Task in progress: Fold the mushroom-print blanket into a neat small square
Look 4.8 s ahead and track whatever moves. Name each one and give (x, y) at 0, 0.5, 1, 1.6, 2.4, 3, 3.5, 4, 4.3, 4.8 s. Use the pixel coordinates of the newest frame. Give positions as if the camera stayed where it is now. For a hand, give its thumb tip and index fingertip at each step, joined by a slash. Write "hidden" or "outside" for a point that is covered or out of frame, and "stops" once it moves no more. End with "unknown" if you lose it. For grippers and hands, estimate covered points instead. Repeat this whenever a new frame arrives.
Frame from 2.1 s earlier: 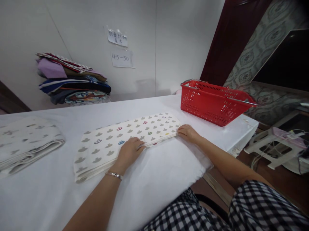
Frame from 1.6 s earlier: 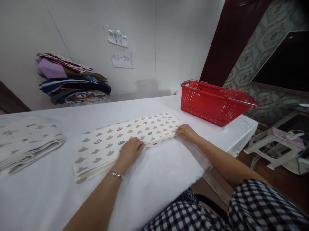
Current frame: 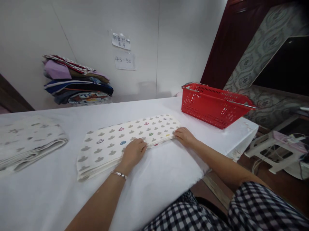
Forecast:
cream mushroom-print blanket: (136, 133) (134, 134) (136, 135) (136, 136) (134, 134) (134, 137) (137, 137) (139, 139) stops
left hand: (146, 147)/(147, 149) (146, 147)/(147, 149) (147, 147)/(147, 151) (147, 147)/(148, 151) (146, 147)/(146, 152) (140, 141)/(140, 146) (119, 143)/(110, 138) (118, 144)/(109, 139) (115, 134)/(107, 131) (110, 136)/(103, 132)
right hand: (175, 137)/(173, 136) (173, 137)/(172, 138) (173, 138)/(172, 138) (170, 139)/(167, 139) (162, 131)/(160, 126) (162, 126)/(162, 121) (162, 123)/(164, 119) (147, 127)/(148, 121) (147, 127)/(149, 122) (139, 125)/(140, 118)

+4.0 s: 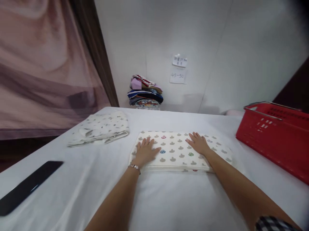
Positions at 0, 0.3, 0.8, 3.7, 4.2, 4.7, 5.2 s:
cream mushroom-print blanket: (177, 150) (179, 151) (178, 150) (172, 140) (173, 140) (174, 139) (174, 143)
left hand: (159, 148)/(153, 140) (160, 138)/(153, 132) (155, 138)/(151, 132) (143, 127)/(139, 130) (141, 138)/(136, 138) unknown
right hand: (188, 140)/(189, 134) (188, 140)/(190, 135) (181, 136)/(182, 129) unknown

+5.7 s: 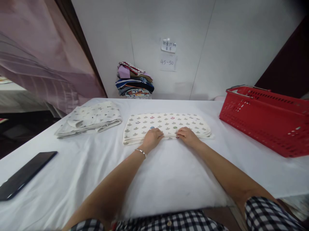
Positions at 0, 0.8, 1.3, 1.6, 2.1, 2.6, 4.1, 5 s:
left hand: (163, 135)/(163, 137) (161, 135)/(163, 137) (162, 134)/(162, 137) (162, 136)/(163, 139) (163, 136)/(165, 138) (163, 136)/(164, 138) (133, 141)/(132, 141) (123, 147)/(122, 146)

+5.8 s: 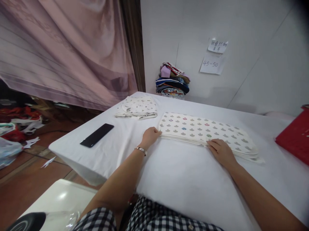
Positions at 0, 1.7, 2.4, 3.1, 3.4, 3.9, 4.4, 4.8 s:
cream mushroom-print blanket: (199, 130) (198, 127) (197, 128) (200, 136) (200, 137) (196, 137) stops
left hand: (161, 132)/(157, 135) (166, 131)/(165, 134) (162, 127)/(156, 124) (159, 136)/(155, 126) (162, 129)/(158, 121) (176, 123)/(172, 117) stops
right hand: (210, 146)/(207, 143) (252, 154)/(246, 152) (245, 146)/(251, 152) (256, 156)/(257, 155) (251, 148)/(254, 144) (216, 130)/(218, 126) (222, 128)/(222, 125) (228, 129)/(228, 126)

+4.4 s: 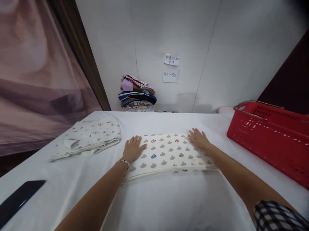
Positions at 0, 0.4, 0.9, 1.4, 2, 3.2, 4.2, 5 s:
left hand: (145, 145)/(141, 138) (144, 143)/(141, 138) (150, 137)/(149, 134) (150, 138)/(148, 136) (158, 144)/(157, 137) (155, 146)/(154, 138) unknown
right hand: (189, 138)/(190, 133) (194, 136)/(194, 133) (182, 137)/(180, 131) (182, 138)/(181, 136) (183, 136)/(185, 131) (204, 149)/(202, 142) (171, 153)/(169, 143) (167, 139)/(168, 134)

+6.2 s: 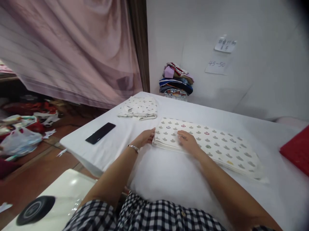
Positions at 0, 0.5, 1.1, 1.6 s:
left hand: (158, 128)/(159, 134) (154, 144)/(153, 139) (156, 145)/(153, 145) (153, 144)/(152, 145)
right hand: (179, 137)/(175, 134) (157, 142)/(157, 142) (159, 140)/(158, 142) (156, 146)/(157, 144)

